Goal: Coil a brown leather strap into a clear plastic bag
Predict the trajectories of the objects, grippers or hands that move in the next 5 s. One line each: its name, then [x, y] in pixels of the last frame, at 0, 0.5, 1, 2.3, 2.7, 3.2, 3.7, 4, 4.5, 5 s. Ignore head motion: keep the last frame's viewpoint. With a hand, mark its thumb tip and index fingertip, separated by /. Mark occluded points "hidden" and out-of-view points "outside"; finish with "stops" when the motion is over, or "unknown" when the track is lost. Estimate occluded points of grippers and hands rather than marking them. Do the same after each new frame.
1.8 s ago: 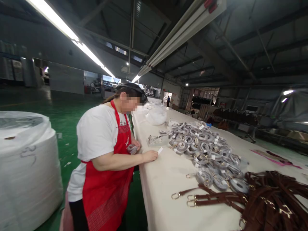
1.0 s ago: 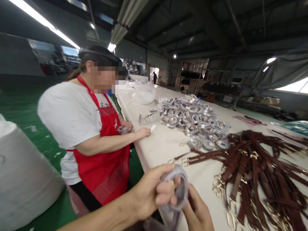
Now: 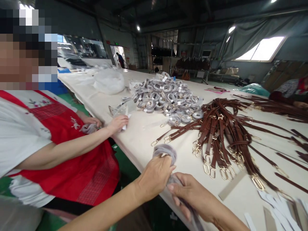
brown strap in clear plastic sleeve: [165, 156] [168, 182] [163, 198] [187, 174] stops
left hand: [172, 166]/[170, 173] [177, 197]/[168, 198] [160, 173]/[168, 200] [188, 182]/[190, 175] [186, 187]/[190, 178] [184, 188]/[187, 182] [184, 188]/[187, 182] [183, 186]/[185, 184] [181, 185]/[183, 185] [180, 186]/[184, 189]
right hand: [167, 186]/[172, 191] [185, 196]/[182, 203] [183, 175]/[186, 187] [185, 181]/[190, 176] [200, 186]/[190, 176] [196, 186]/[190, 183] [193, 179]/[196, 185] [191, 181]/[191, 184] [191, 181]/[192, 187] [191, 188]/[194, 194]

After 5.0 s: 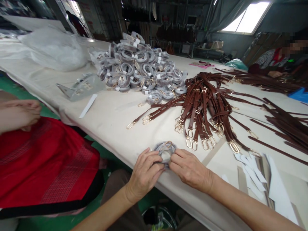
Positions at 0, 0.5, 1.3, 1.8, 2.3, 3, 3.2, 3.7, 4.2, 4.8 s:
left hand: [160, 167]/[163, 169] [158, 167]/[163, 171] [161, 165]/[164, 166] [162, 164]/[163, 165] [161, 164]/[163, 164] [160, 163]/[163, 165] [160, 164]/[163, 166] [159, 164]/[163, 166] [160, 166]/[162, 169] [163, 162]/[168, 153]
right hand: [170, 167]/[174, 172] [172, 172]/[172, 177] [166, 159]/[170, 161] [167, 158]/[168, 161] [165, 155]/[165, 158] [166, 162]/[169, 165] [167, 157]/[169, 162] [167, 158]/[165, 161] [174, 164]/[170, 166] [170, 163]/[168, 156]

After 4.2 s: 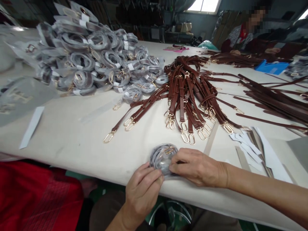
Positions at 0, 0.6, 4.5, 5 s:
left hand: [160, 177]/[164, 180] [163, 171]/[166, 159] unknown
right hand: [176, 170]/[172, 174] [172, 170]/[166, 161] unknown

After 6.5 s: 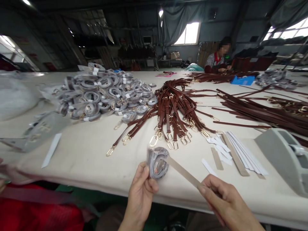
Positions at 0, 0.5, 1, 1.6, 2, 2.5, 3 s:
brown strap in clear plastic sleeve: [158, 162] [172, 168] [170, 169] [171, 173] [173, 181] [174, 178] [169, 181]
long beige and white paper strip: [184, 172] [165, 161] [165, 163] [168, 167] [173, 165] [173, 168] [181, 179]
left hand: [151, 168]/[147, 166] [168, 171]/[165, 172] [171, 174]/[171, 175] [172, 176]/[170, 179] [178, 183]/[177, 190] [178, 185]/[178, 185] [178, 182]/[177, 186]
right hand: [198, 184]/[205, 200] [176, 173]/[177, 182] [178, 181]/[181, 191] [185, 200]/[182, 181] [185, 180]/[177, 183] [174, 175]/[179, 178] [176, 176]/[172, 181]

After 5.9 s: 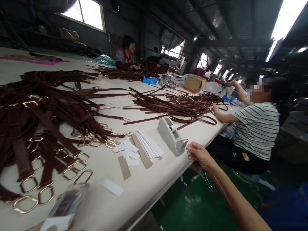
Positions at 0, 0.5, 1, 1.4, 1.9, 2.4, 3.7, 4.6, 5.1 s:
brown strap in clear plastic sleeve: hidden [90, 219] outside outside outside outside outside hidden hidden
piece of clear tape: [187, 145] [123, 219] outside outside hidden hidden hidden hidden hidden
right hand: [187, 148]/[190, 152] [126, 216]/[134, 219] outside outside outside outside outside unknown

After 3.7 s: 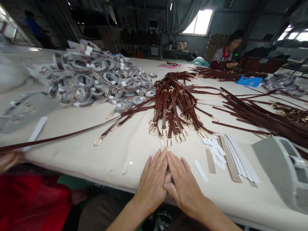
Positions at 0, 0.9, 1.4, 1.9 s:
brown strap in clear plastic sleeve: [167, 175] [132, 117] [111, 83] [120, 95]

